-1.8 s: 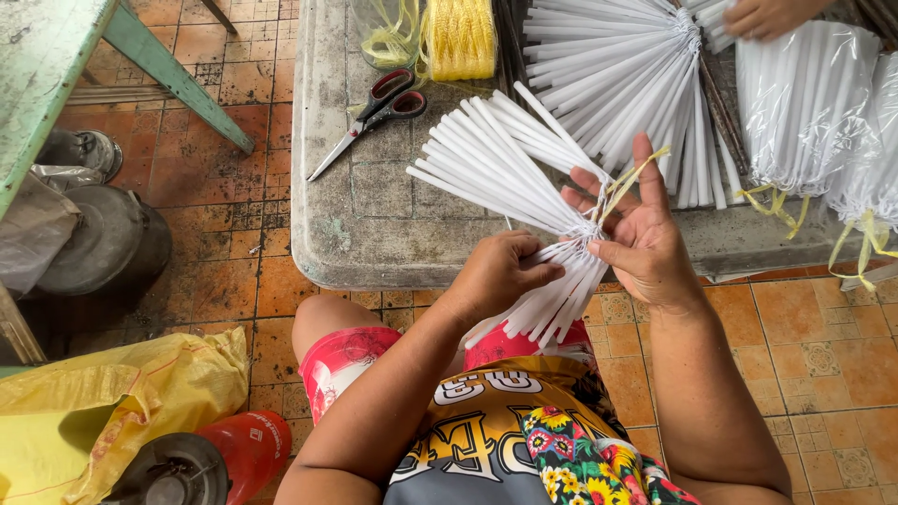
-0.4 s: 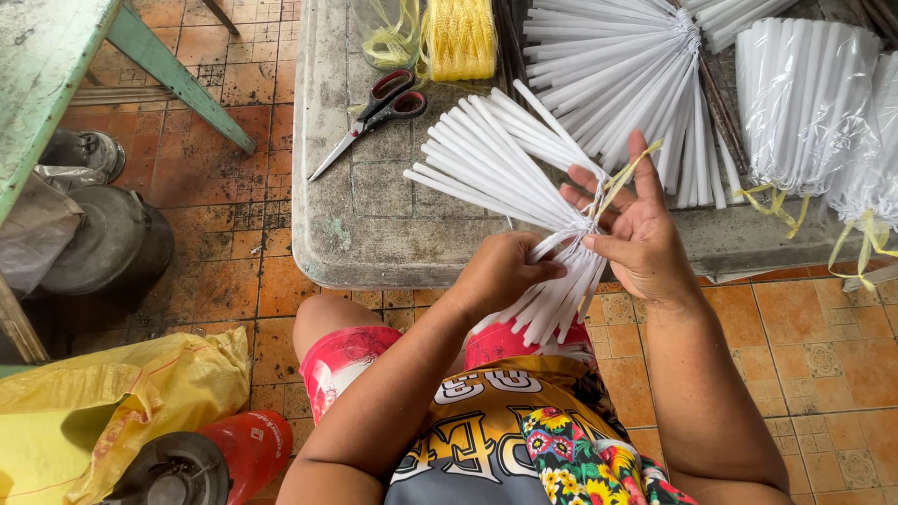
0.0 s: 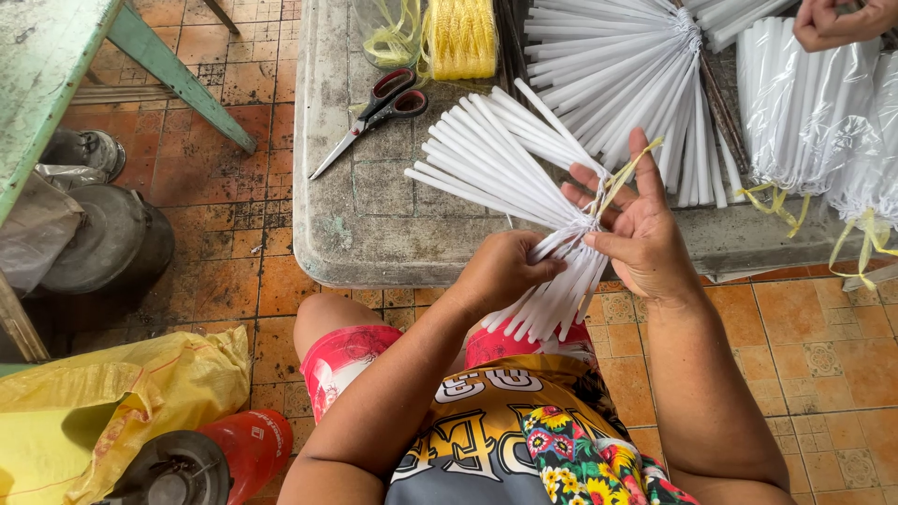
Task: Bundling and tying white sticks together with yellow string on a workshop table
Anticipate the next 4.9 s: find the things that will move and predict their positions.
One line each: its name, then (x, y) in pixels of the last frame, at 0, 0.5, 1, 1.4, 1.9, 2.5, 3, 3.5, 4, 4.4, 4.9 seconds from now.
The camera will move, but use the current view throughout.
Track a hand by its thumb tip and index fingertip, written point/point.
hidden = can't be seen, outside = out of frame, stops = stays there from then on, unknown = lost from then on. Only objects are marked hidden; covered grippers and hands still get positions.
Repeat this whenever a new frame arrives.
white stick bundle with yellow tie: (540, 202) (540, 199) (541, 199) (542, 199) (543, 197) (547, 186) (537, 189) (529, 188) stops
left hand: (562, 267)/(554, 261) (568, 269)/(557, 263) (575, 273)/(560, 257) (573, 272)/(556, 257) (558, 267)/(549, 257) (517, 201)/(519, 205) (460, 232)/(485, 192) (459, 244)/(454, 218) (573, 273)/(563, 258) (563, 274)/(557, 265) (558, 273)/(557, 265)
right hand: (581, 243)/(640, 136) (582, 241)/(641, 135) (577, 235)/(648, 138) (580, 238)/(646, 137) (579, 240)/(642, 133) (578, 231)/(642, 132) (586, 226)/(652, 132) (584, 229)/(652, 133) (578, 232)/(646, 134) stops

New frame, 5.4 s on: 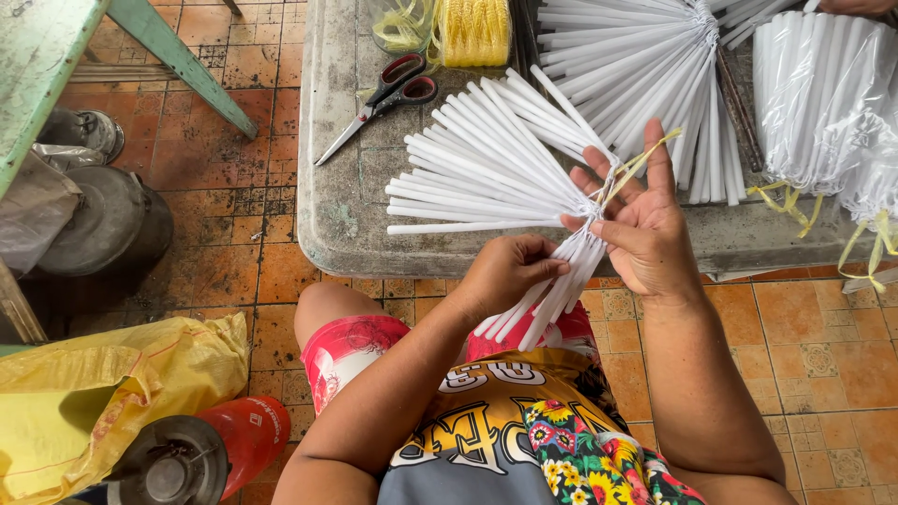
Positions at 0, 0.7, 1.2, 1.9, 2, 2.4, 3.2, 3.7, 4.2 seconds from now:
left hand: (567, 268)/(564, 262) (571, 272)/(562, 263) (570, 273)/(561, 264) (571, 272)/(561, 264) (570, 272)/(562, 264) (569, 272)/(562, 265) (503, 223)/(507, 218) (581, 270)/(573, 226) (567, 264)/(568, 264)
right hand: (589, 228)/(656, 128) (584, 228)/(654, 127) (586, 228)/(652, 126) (587, 228)/(654, 127) (587, 227)/(654, 125) (585, 228)/(653, 126) (580, 237)/(638, 126) (598, 216)/(649, 118) (605, 214)/(653, 111)

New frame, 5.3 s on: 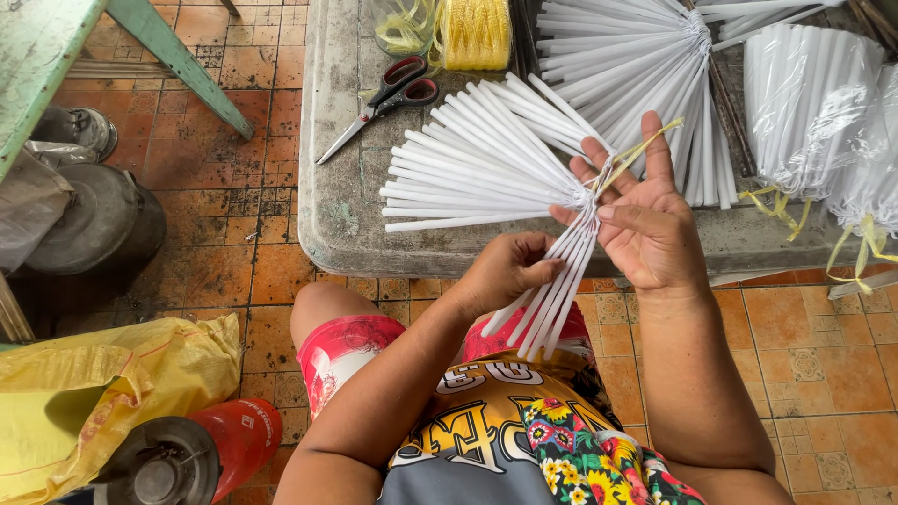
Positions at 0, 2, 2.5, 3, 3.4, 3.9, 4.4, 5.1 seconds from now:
white stick bundle with yellow tie: (530, 180) (855, 411) (756, 272) (760, 82) outside stops
left hand: (564, 265)/(565, 268) (801, 440)/(895, 273) (540, 268)/(550, 257) (435, 237)/(447, 232) (449, 256)/(457, 252) outside outside (512, 278)/(513, 261)
right hand: (604, 214)/(650, 115) outside outside unknown

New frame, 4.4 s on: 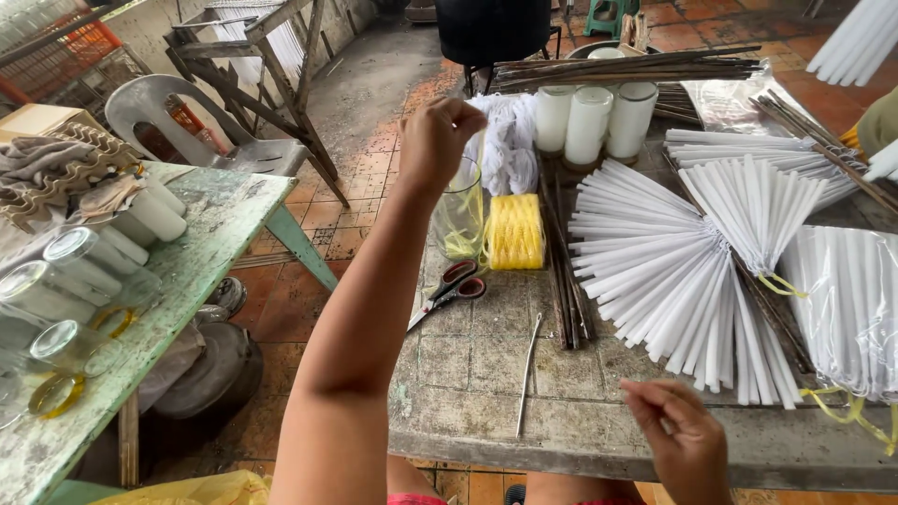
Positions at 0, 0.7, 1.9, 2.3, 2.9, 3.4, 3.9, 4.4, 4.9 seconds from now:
bunch of white sticks: (676, 278) (676, 278) (676, 278) (676, 278) (676, 278) (676, 278) (676, 278) (674, 272) (658, 265)
long dark rod: (765, 302) (765, 302) (765, 302) (765, 302) (765, 302) (765, 302) (765, 302) (758, 262) (763, 212)
long metal needle: (529, 373) (529, 373) (521, 392) (532, 405) (535, 409) (529, 386) (535, 366) stops
piece of yellow string: hidden hidden (477, 480) (496, 458) (528, 455) (481, 436) (498, 308) (498, 315) (493, 320)
left hand: (481, 126)/(485, 128) (535, 473)/(538, 452) (490, 387)/(490, 381) (508, 373)/(511, 365) (521, 372)/(524, 366) (507, 337)/(507, 335) (521, 352)/(512, 330) (522, 350)/(512, 330) (514, 348)/(506, 327)
right hand: (630, 405)/(624, 387) (543, 469)/(538, 460) (550, 413)/(542, 396) (551, 439)/(541, 412) (552, 436)/(545, 409) (557, 402)/(546, 387) (771, 306)/(775, 300) (785, 295)/(790, 300) (829, 255)/(820, 227)

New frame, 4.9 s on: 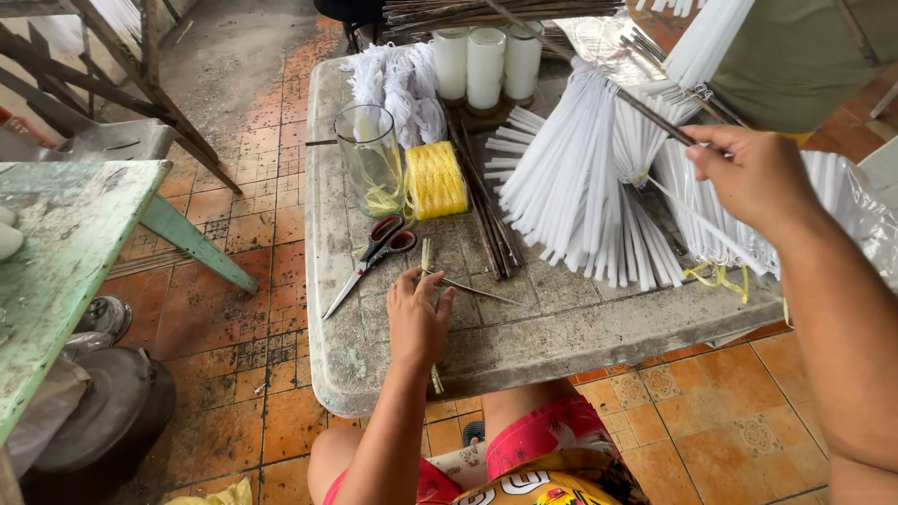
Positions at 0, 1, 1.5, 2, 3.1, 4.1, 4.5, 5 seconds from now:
bunch of white sticks: (572, 175) (523, 355) (517, 309) (548, 286) (615, 298) (596, 319) (581, 289) (549, 286)
long dark rod: (648, 115) (708, 274) (663, 225) (676, 231) (702, 288) (742, 275) (686, 247) (643, 244)
long metal needle: (480, 292) (480, 292) (480, 292) (480, 292) (480, 292) (480, 292) (480, 292) (454, 268)
piece of yellow string: (427, 267) (428, 327) (428, 327) (428, 327) (428, 327) (428, 327) (428, 327) (398, 365)
single white stick: (709, 227) (709, 227) (740, 99) hidden hidden hidden hidden hidden
left hand: (451, 290)/(439, 273) (448, 250)/(442, 227) (440, 238)/(440, 225) (478, 237)/(474, 216) (495, 217)/(502, 202) (638, 236)/(612, 221) (431, 267)/(444, 264) (389, 278)/(395, 281)
right hand: (695, 151)/(686, 130) (760, 182)/(748, 174) (707, 116)/(705, 95) (675, 240)/(670, 166) (683, 218)/(667, 193) (781, 254)/(778, 241) (812, 265)/(805, 239) (780, 252)/(777, 232)

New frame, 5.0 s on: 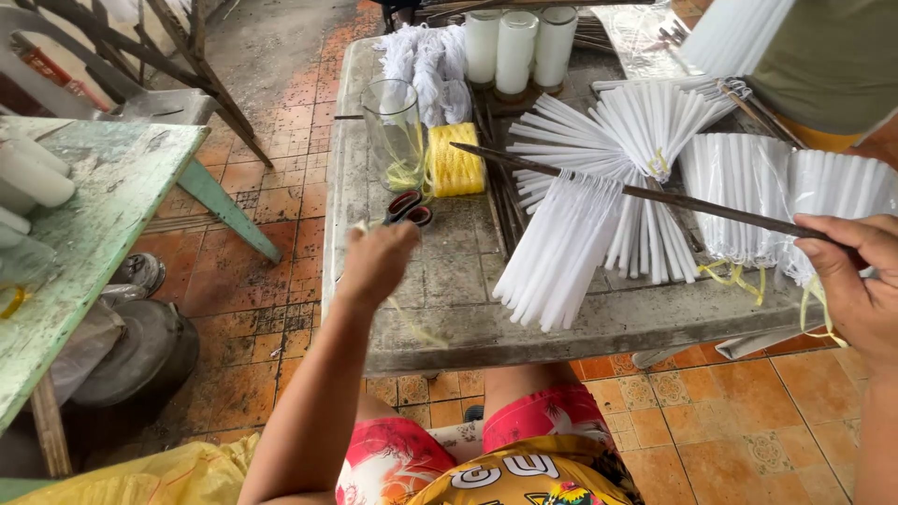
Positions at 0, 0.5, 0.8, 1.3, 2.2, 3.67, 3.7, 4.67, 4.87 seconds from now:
bunch of white sticks: (561, 248) (539, 256) (539, 259) (529, 260) (426, 230) (506, 229) (506, 231) (518, 237) (518, 239)
long dark rod: (652, 195) (627, 202) (631, 207) (623, 208) (674, 232) hidden hidden hidden hidden
long metal needle: (461, 231) (435, 204) (449, 202) (480, 202) (468, 149) hidden hidden (450, 182) (444, 234)
piece of yellow string: (410, 320) (392, 271) (404, 270) (434, 257) hidden (506, 118) (505, 137) (598, 188) (606, 187)
left hand: (408, 239)/(414, 243) (395, 211)/(394, 204) (411, 204)/(414, 202) (445, 200)/(446, 197) (414, 170)/(415, 167) (654, 219)/(658, 211) (668, 224)/(670, 219) (477, 253)/(483, 252) (441, 294)/(463, 295)
right hand: (802, 236)/(801, 216) (756, 236)/(754, 213) (756, 239)/(755, 216) (751, 234)/(749, 212) (682, 250)/(676, 209) (511, 158)/(500, 157) (510, 155)/(497, 158) (525, 150)/(516, 132) (529, 148)/(524, 128)

